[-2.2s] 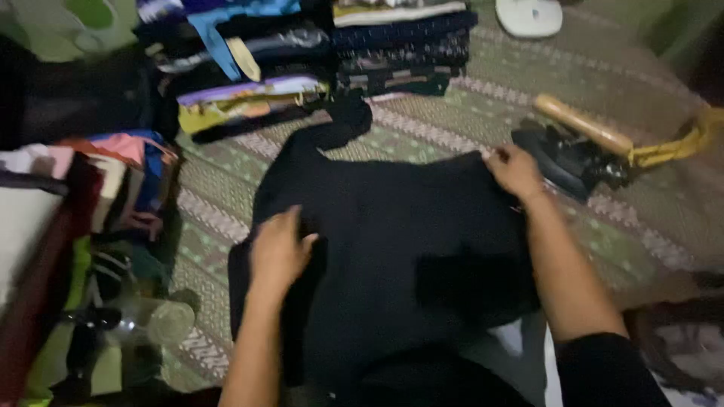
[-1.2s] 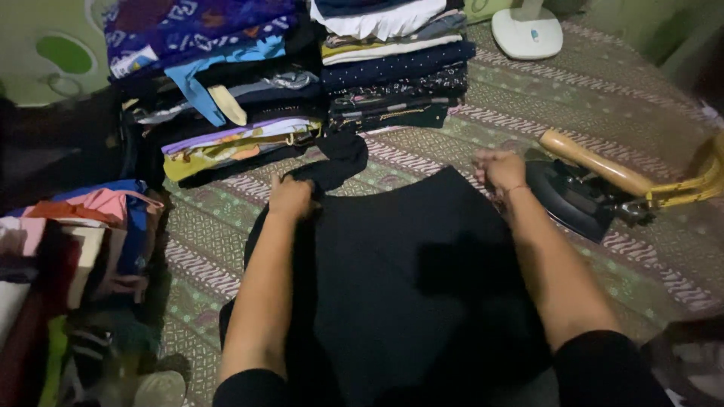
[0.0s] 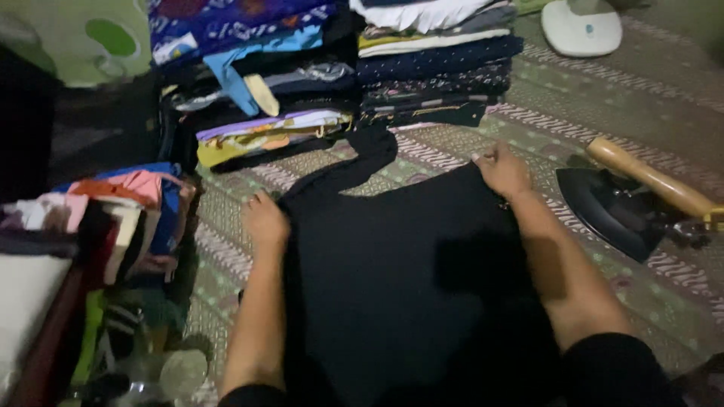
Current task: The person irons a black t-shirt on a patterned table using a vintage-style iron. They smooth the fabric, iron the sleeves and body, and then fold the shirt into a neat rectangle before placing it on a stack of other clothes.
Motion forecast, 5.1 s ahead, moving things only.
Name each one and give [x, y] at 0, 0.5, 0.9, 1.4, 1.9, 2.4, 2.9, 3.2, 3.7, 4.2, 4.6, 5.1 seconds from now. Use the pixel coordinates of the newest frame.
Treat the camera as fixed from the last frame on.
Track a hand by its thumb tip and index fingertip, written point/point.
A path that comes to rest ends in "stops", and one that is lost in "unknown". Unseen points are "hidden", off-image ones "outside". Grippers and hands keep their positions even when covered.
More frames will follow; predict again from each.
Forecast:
black long-sleeved t-shirt: [402, 283] [415, 288] [421, 290] [428, 282] [425, 266] [411, 275] [383, 255] [411, 267] [411, 274] stops
iron with wooden handle: [628, 201] [628, 201] [628, 201] [628, 201] [628, 201] [628, 201] [628, 201] [628, 201] [628, 201] [615, 173] [528, 246] [497, 160]
left hand: [278, 207]/[262, 198] [457, 178]/[439, 166] [486, 166]/[467, 157] [456, 124]/[452, 124] [463, 150]/[448, 142] [459, 146]/[463, 142] [484, 140]/[484, 124] [516, 182]/[480, 157] [561, 240]/[532, 199] [400, 268]/[371, 238] [346, 246]/[309, 226] [277, 222]/[268, 228]
right hand: [477, 158]/[491, 156] [563, 277]/[583, 275] [558, 350]/[565, 336] [557, 360]/[573, 322] [562, 369]/[561, 352] [544, 382]/[553, 359] [564, 401]/[567, 384] [611, 369]/[623, 369] [624, 263]/[647, 216] [618, 141]/[647, 115] [542, 226]/[538, 206] [505, 128]/[499, 119]

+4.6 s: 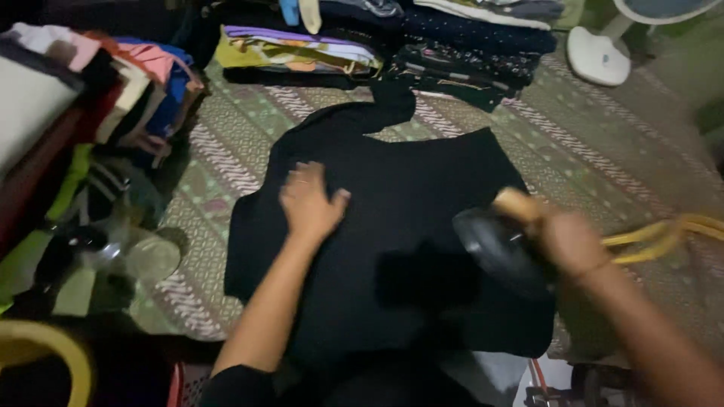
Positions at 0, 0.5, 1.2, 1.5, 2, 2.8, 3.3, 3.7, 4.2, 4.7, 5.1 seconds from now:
black long-sleeved t-shirt: [390, 237] [398, 243] [390, 239] [390, 241] [393, 252] [391, 240] [387, 254] [388, 252] [387, 243] [396, 240] [416, 224]
iron with wooden handle: [509, 243] [505, 157] [450, 206] [428, 140] [398, 193] [344, 168] [309, 167] [315, 192] [467, 177] [497, 238] [364, 266]
left hand: [344, 194]/[314, 164] [279, 156]/[267, 160] [282, 156]/[274, 159] [274, 152]/[268, 154] [277, 152]/[270, 155] [268, 184]/[259, 180] [261, 207]/[252, 202] [241, 196]/[234, 192] [239, 198]/[233, 200] [241, 200]/[238, 197] [243, 202]/[239, 202]
right hand: [529, 226]/[530, 208] [523, 128]/[520, 119] [459, 195]/[460, 192] [427, 116]/[428, 109] [394, 171]/[401, 173] [338, 147]/[337, 135] [297, 143]/[300, 141] [303, 175]/[301, 171] [477, 148]/[482, 146] [492, 227]/[494, 214] [350, 251]/[358, 252]

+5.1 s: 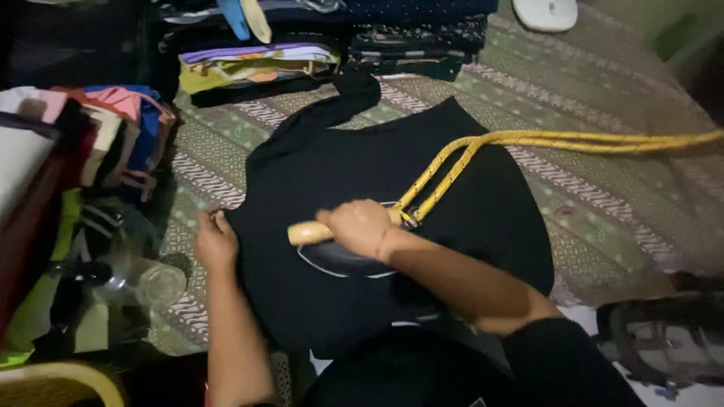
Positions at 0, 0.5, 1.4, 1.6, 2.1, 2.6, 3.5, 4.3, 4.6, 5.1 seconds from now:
black long-sleeved t-shirt: [390, 198] [362, 218] [368, 221] [376, 221] [364, 206] [386, 220] [378, 212] [385, 210] [393, 218] [386, 208]
iron with wooden handle: [345, 243] [440, 122] [448, 188] [436, 163] [402, 206] [335, 205] [509, 173] [492, 141] [533, 113] [539, 112]
left hand: [220, 214]/[216, 216] [245, 255]/[206, 242] [246, 252]/[222, 248] [250, 245]/[224, 251] [249, 241]/[227, 252] [238, 247]/[223, 246] [232, 247]/[220, 243] [232, 247]/[225, 244] [236, 249]/[228, 247] [245, 261]/[229, 256]
right hand: [329, 231]/[337, 231] [443, 94]/[449, 89] [440, 197]/[439, 189] [424, 154]/[446, 158] [413, 195]/[411, 189] [324, 184]/[319, 177] [521, 148]/[530, 137] [497, 115]/[506, 115] [538, 108]/[548, 73] [515, 249]/[534, 257]

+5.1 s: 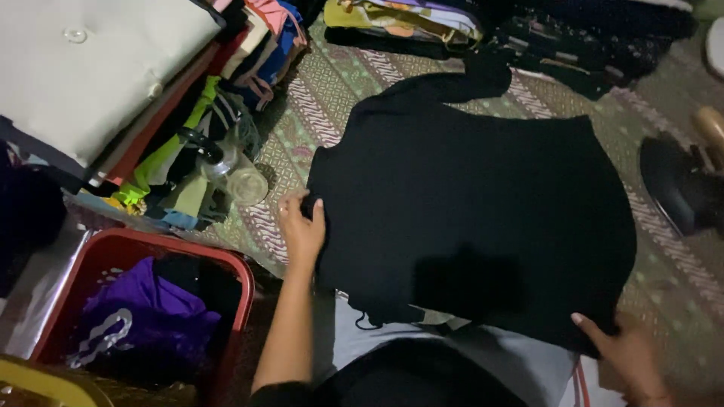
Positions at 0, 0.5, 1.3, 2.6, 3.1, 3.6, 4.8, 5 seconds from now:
black long-sleeved t-shirt: [464, 215] [461, 218] [462, 221] [471, 183] [463, 197] [462, 196] [450, 196] [460, 194]
left hand: [318, 205]/[307, 194] [353, 295]/[348, 301] [381, 325]/[376, 317] [332, 198]/[326, 203] [321, 243]/[306, 229] [348, 246]/[341, 214] [332, 246]/[320, 223] [326, 237]/[314, 223]
right hand: [583, 318]/[601, 337] [622, 333]/[658, 307] [616, 350]/[612, 327] [605, 264]/[626, 238] [608, 263]/[616, 245] [605, 244]/[622, 228] [571, 263]/[595, 244] [584, 267]/[608, 250]

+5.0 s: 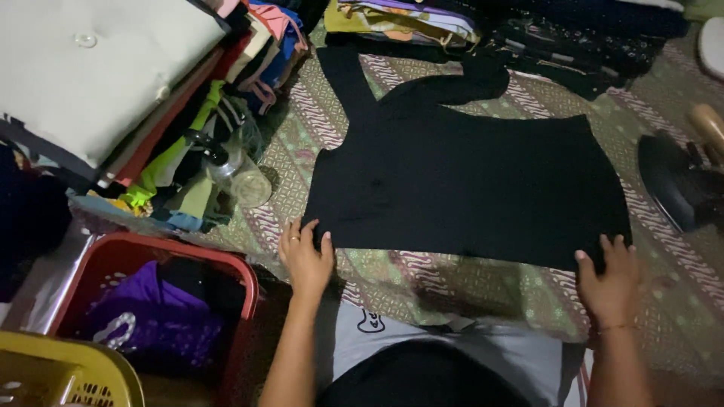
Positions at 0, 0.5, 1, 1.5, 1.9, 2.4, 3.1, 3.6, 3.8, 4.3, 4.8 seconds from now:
black long-sleeved t-shirt: [464, 187] [451, 173] stops
iron with wooden handle: [682, 172] [685, 168] [682, 219] [689, 261] [525, 255] [567, 235] [442, 213] [427, 225] [407, 231] [348, 245] [506, 247]
left hand: [327, 237]/[315, 223] [354, 234]/[347, 229] [357, 232]/[349, 220] [352, 231]/[343, 217] [350, 228]/[341, 221] [334, 229]/[318, 215] [333, 220]/[319, 233] [324, 217]/[313, 239] [307, 217]/[305, 228] [248, 229]/[270, 217] [413, 255]/[404, 224]
right hand: [581, 256]/[602, 239] [672, 149]/[721, 122] [702, 190]/outside outside [549, 245]/[547, 235] [596, 227]/[599, 219] [451, 192]/[442, 180] [434, 211]/[426, 202] [411, 219]/[404, 205] [342, 213]/[342, 211] [520, 231]/[516, 215]

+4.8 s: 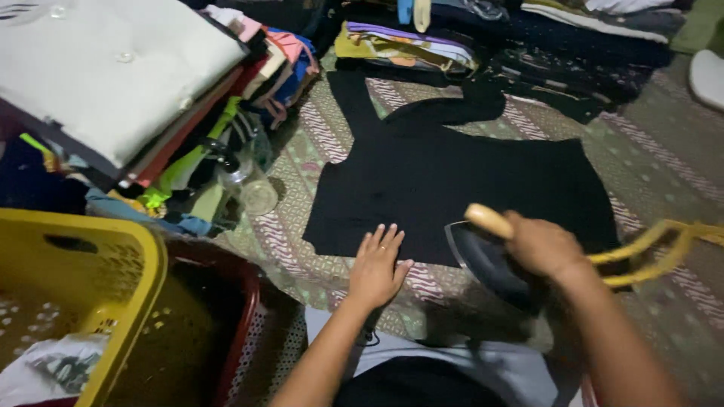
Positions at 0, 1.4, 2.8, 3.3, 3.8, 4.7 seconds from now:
black long-sleeved t-shirt: [458, 194] [445, 170] [453, 190] stops
iron with wooden handle: [498, 258] hidden [694, 215] stops
left hand: [410, 264]/[402, 235] [389, 245]/[382, 224] [391, 245]/[377, 220] [376, 231]/[372, 231] [366, 222]/[361, 208] [364, 231]/[356, 209]
right hand: [514, 243]/[512, 228] [379, 120]/[380, 118] [514, 241]/[537, 217] [632, 146]/[607, 138] [628, 229]/[615, 218] [600, 220]/[621, 204]

